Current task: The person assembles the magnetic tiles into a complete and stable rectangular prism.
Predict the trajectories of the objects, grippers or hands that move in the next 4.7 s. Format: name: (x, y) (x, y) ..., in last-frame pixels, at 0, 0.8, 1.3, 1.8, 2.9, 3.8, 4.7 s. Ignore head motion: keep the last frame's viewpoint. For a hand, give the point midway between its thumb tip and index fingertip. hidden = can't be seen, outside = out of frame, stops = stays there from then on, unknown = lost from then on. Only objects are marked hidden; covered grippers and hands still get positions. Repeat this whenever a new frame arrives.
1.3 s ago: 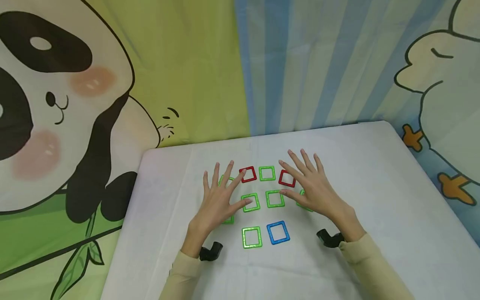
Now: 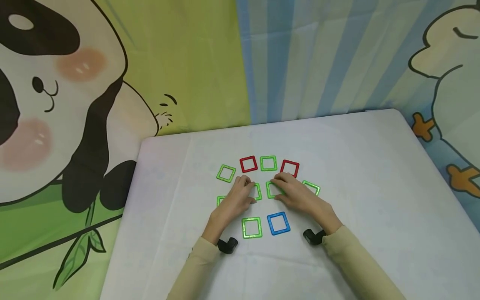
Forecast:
green square magnetic tile: (224, 204) (224, 204) (224, 204) (226, 204) (235, 195) (241, 189) (242, 188)
left hand: (254, 193) (255, 192) (236, 198) (227, 205) (235, 197) (240, 191) (243, 183)

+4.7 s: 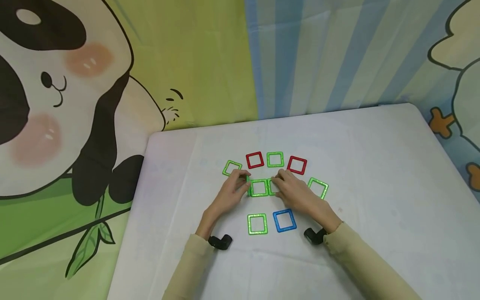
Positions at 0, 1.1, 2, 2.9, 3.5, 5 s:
green square magnetic tile: (257, 224) (257, 224) (257, 225) (258, 200) (258, 194) (258, 195)
right hand: (271, 187) (259, 205) (255, 218) (256, 202) (254, 194) (282, 216)

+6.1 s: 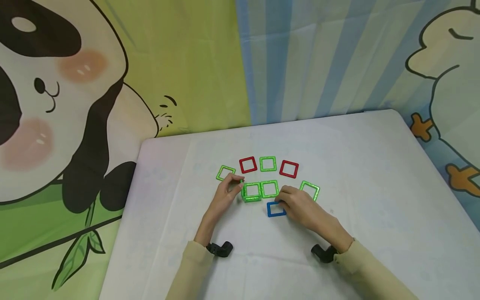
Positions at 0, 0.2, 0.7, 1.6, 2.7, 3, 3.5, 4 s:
blue square magnetic tile: (277, 208) (276, 206) (274, 201) (271, 197) stops
right hand: (276, 205) (276, 204) (274, 201) (270, 197) (302, 193) (306, 193) (305, 191) (298, 188)

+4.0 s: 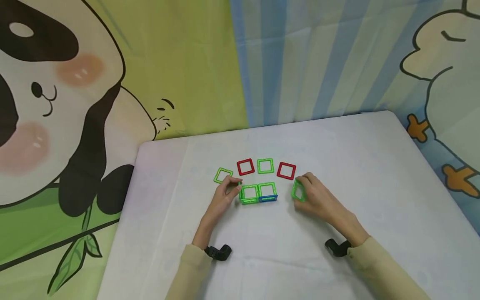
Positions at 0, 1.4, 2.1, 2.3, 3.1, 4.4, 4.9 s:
green square magnetic tile: (267, 191) (267, 191) (267, 191) (267, 191) (267, 191) (264, 201) (258, 207)
green square magnetic tile: (241, 193) (240, 193) (241, 192) (240, 192) (240, 192) (245, 182) (252, 180)
green square magnetic tile: (250, 201) (250, 201) (250, 201) (250, 201) (250, 201) (245, 194) (245, 191)
blue square magnetic tile: (268, 198) (268, 198) (268, 198) (268, 198) (268, 198) (258, 207) (247, 207)
green square magnetic tile: (299, 191) (280, 188) (276, 189) (276, 188) (276, 188) (271, 208) (260, 216)
left hand: (240, 183) (239, 184) (239, 184) (239, 184) (233, 192) (235, 184) (241, 178)
right hand: (295, 189) (279, 190) (276, 190) (275, 191) (275, 191) (277, 204) (271, 211)

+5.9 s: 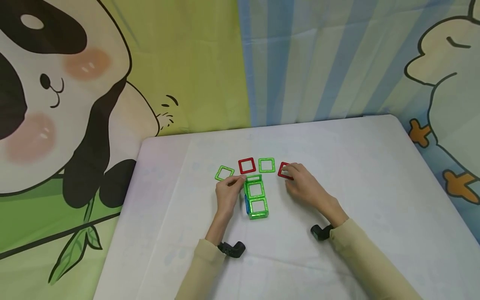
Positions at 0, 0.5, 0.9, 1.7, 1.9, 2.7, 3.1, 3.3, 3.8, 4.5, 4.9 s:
red square magnetic tile: (287, 171) (286, 171) (286, 171) (279, 180) (277, 182) (265, 183) stops
right hand: (284, 177) (285, 171) (285, 171) (277, 182) (276, 184) (264, 186) (262, 186) (262, 185) (267, 174) (262, 167) (263, 169)

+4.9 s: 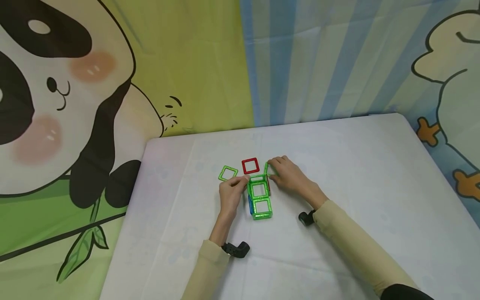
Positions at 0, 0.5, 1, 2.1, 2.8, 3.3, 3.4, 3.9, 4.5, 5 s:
green square magnetic tile: (261, 207) (261, 207) (261, 207) (261, 207) (261, 207) (266, 204) (267, 202) (272, 192) stops
green square magnetic tile: (257, 179) (257, 179) (257, 179) (257, 179) (257, 179) (253, 179) (251, 180) (246, 187) stops
green square magnetic tile: (249, 189) (249, 189) (249, 189) (249, 189) (249, 189) (250, 191) (249, 193) (253, 198) stops
blue square magnetic tile: (251, 205) (251, 205) (251, 205) (251, 205) (251, 205) (256, 206) (260, 207) (271, 200) stops
green square magnetic tile: (263, 216) (263, 216) (263, 216) (263, 216) (263, 216) (270, 212) (274, 208) (281, 191) (282, 187) (281, 186)
red square magnetic tile: (268, 186) (268, 186) (268, 186) (268, 186) (268, 186) (265, 181) (263, 180) (255, 179) stops
green square magnetic tile: (270, 169) (280, 176) (283, 194) (271, 202) (271, 203) (274, 197) (274, 193) (273, 182) stops
left hand: (246, 178) (247, 178) (246, 178) (246, 177) (246, 177) (245, 180) (244, 181) (244, 190) stops
right hand: (267, 170) (279, 177) (282, 195) (273, 205) (269, 208) (276, 202) (278, 199) (280, 183) (280, 188) (278, 189)

